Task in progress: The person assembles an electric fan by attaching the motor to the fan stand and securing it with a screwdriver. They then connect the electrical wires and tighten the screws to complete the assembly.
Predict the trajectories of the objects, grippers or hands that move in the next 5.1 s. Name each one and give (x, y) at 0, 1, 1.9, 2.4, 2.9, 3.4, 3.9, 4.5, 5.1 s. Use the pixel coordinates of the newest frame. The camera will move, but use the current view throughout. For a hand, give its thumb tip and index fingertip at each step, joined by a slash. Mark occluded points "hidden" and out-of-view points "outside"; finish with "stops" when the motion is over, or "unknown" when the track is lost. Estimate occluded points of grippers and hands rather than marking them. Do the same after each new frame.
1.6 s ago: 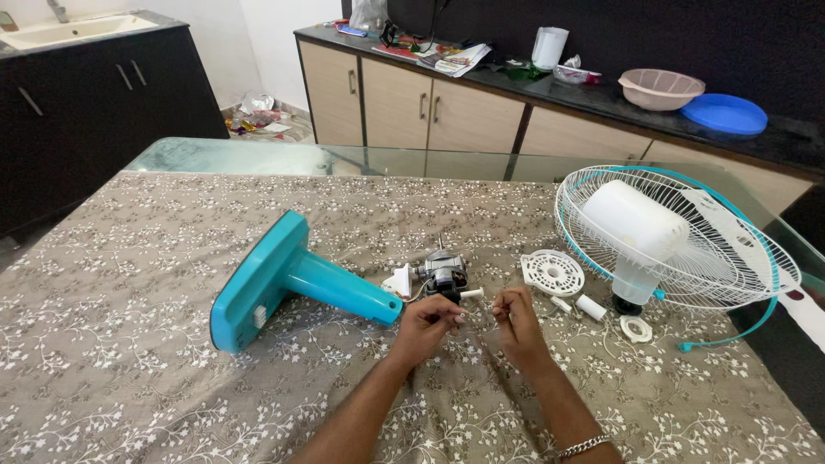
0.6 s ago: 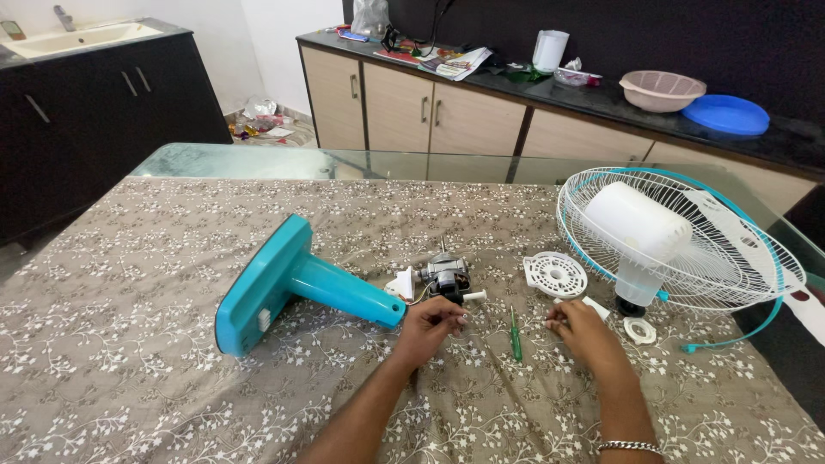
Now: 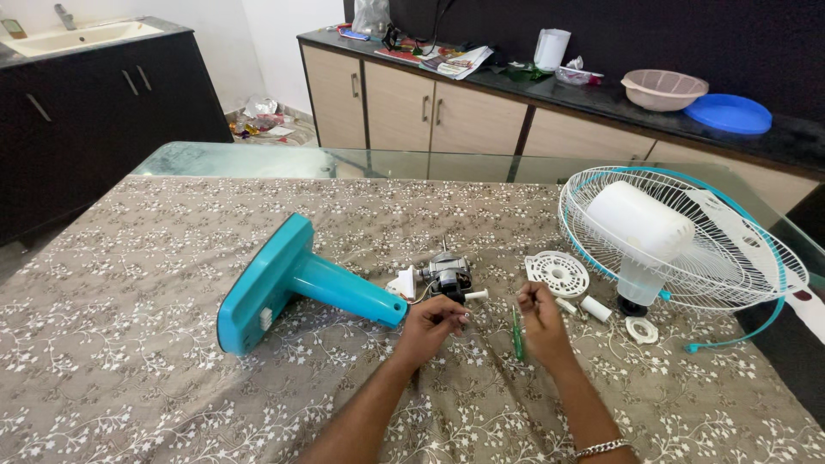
teal fan stand: (299, 277) (299, 277) (299, 277) (299, 277) (299, 277) (299, 277) (291, 276) (279, 275) (276, 271)
left hand: (459, 317)/(465, 313) (459, 320)/(465, 316) (446, 308)/(452, 301) (450, 313)/(451, 305) (435, 326)/(425, 280) (438, 319)/(430, 286) (442, 306)/(434, 279) (444, 309)/(434, 278) (443, 318)/(434, 281)
right hand: (522, 298)/(517, 301) (518, 291)/(517, 291) (471, 316)/(465, 300) (461, 320)/(459, 309) (464, 316)/(460, 308) (464, 312)/(457, 302) (450, 276)/(452, 274) (449, 267)/(448, 266) (446, 269)/(442, 271)

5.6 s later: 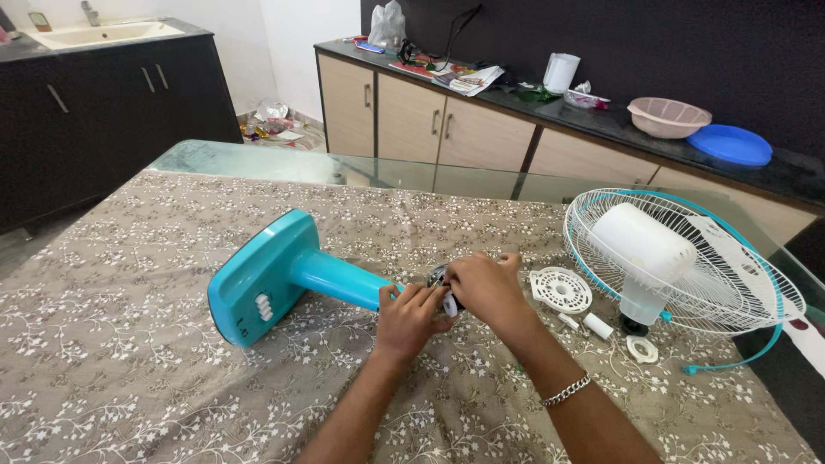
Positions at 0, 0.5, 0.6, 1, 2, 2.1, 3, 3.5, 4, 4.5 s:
green screwdriver: (529, 354) (529, 354) (529, 354) (529, 354) (529, 354) (529, 354) (527, 344) (526, 341) (550, 249) (485, 270)
right hand: (457, 279)/(451, 282) (455, 280)/(451, 279) (456, 280)/(450, 278) (455, 282)/(449, 270) (455, 310)/(465, 275) (458, 310)/(464, 277) (464, 308)/(470, 279) (506, 356)/(525, 348) (544, 258)/(542, 245) (465, 284)/(475, 271)

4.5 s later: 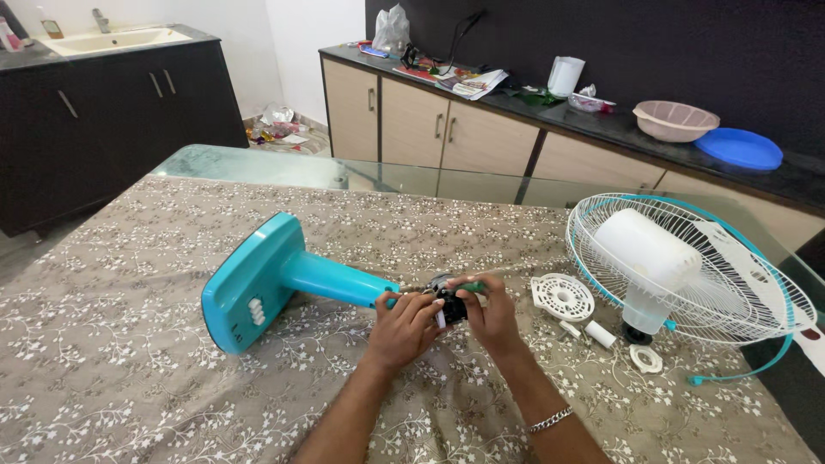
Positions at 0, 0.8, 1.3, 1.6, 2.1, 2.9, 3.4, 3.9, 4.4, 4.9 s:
green screwdriver: (465, 287) (455, 290) (444, 293) (446, 295) (433, 292) hidden hidden hidden (435, 292) hidden
right hand: (462, 292)/(472, 280) (454, 296)/(463, 280) (451, 303)/(447, 289) (445, 301)/(438, 290) (451, 299)/(443, 286) (448, 311)/(438, 295) (437, 311)/(431, 298) (441, 316)/(436, 301) (450, 313)/(442, 299) (439, 312)/(435, 296)

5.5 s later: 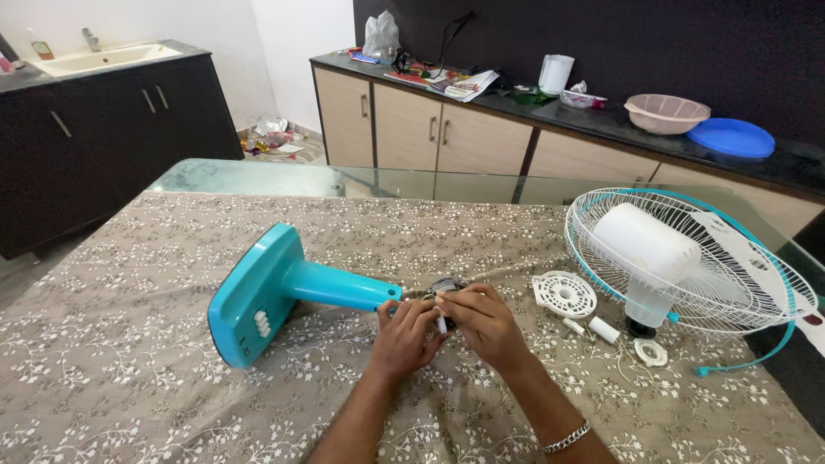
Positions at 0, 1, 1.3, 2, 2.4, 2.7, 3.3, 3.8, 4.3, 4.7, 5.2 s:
green screwdriver: hidden hidden (454, 304) hidden hidden hidden hidden hidden (458, 300) (466, 293) (475, 285)
right hand: (449, 314)/(440, 300) (448, 312)/(442, 296) (449, 312)/(439, 302) (451, 315)/(441, 300) (450, 315)/(442, 299) (449, 318)/(438, 303) (444, 323)/(432, 308) (443, 319)/(432, 307) (446, 315)/(438, 299) (451, 316)/(439, 303) (476, 279)/(482, 260)

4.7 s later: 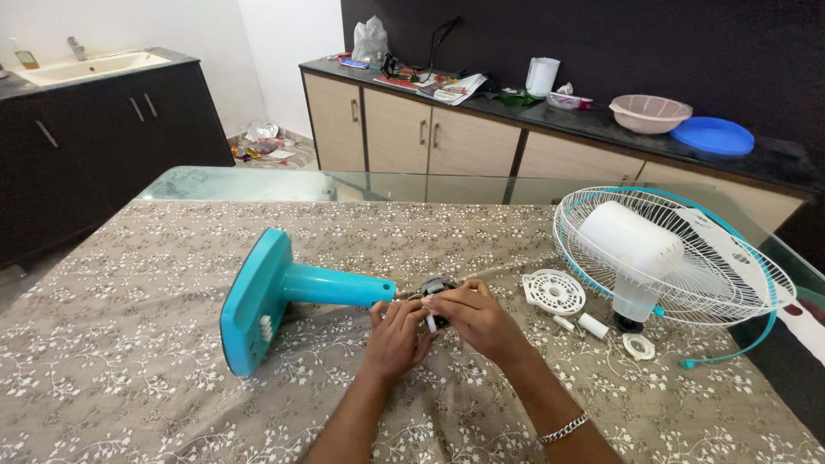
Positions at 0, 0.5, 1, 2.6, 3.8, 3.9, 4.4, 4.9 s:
teal fan stand: (286, 287) (286, 287) (286, 287) (296, 285) (276, 293) (273, 294) (271, 297) (279, 295)
fan motor with white bracket: (434, 294) (438, 306) (437, 308) (430, 322) (430, 327) (429, 327) (436, 330) (460, 319)
green screwdriver: (455, 292) (464, 284) (503, 308) (500, 325) stops
left hand: (434, 332)/(425, 309) (435, 337)/(428, 316) (430, 348)/(425, 325) (345, 287)/(333, 300) (336, 289)/(320, 285) (336, 288)/(317, 286) (333, 290)/(315, 282) (340, 299)/(323, 277)
right hand: (441, 316)/(429, 303) (464, 279)/(470, 260) (493, 308)/(494, 294) unknown

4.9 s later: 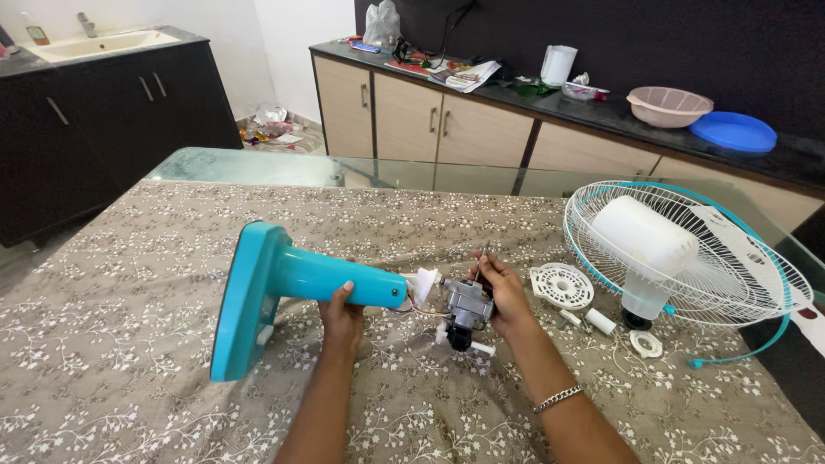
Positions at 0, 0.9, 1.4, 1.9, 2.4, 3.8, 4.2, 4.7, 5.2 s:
teal fan stand: (289, 278) (293, 276) (292, 265) (309, 257) (322, 248) (301, 243) (305, 241) (297, 245) (305, 247)
fan motor with white bracket: (468, 309) (467, 314) (464, 309) (459, 310) (462, 307) (447, 331) (455, 336) (460, 313) (462, 316)
left hand: (348, 285)/(332, 263) (346, 275)/(342, 265) (351, 273)/(319, 261) (364, 280)/(301, 266) (359, 271)/(304, 269) (364, 275)/(358, 254) (368, 281)/(364, 257) (360, 278)/(357, 263) (370, 285)/(357, 260)
right hand: (483, 260)/(474, 254) (493, 272)/(484, 266) (500, 272)/(492, 265) (495, 272)/(486, 263) (503, 275)/(496, 266) (461, 278)/(450, 275) (462, 278)/(449, 276) (492, 268)/(482, 262) (496, 270)/(485, 265)

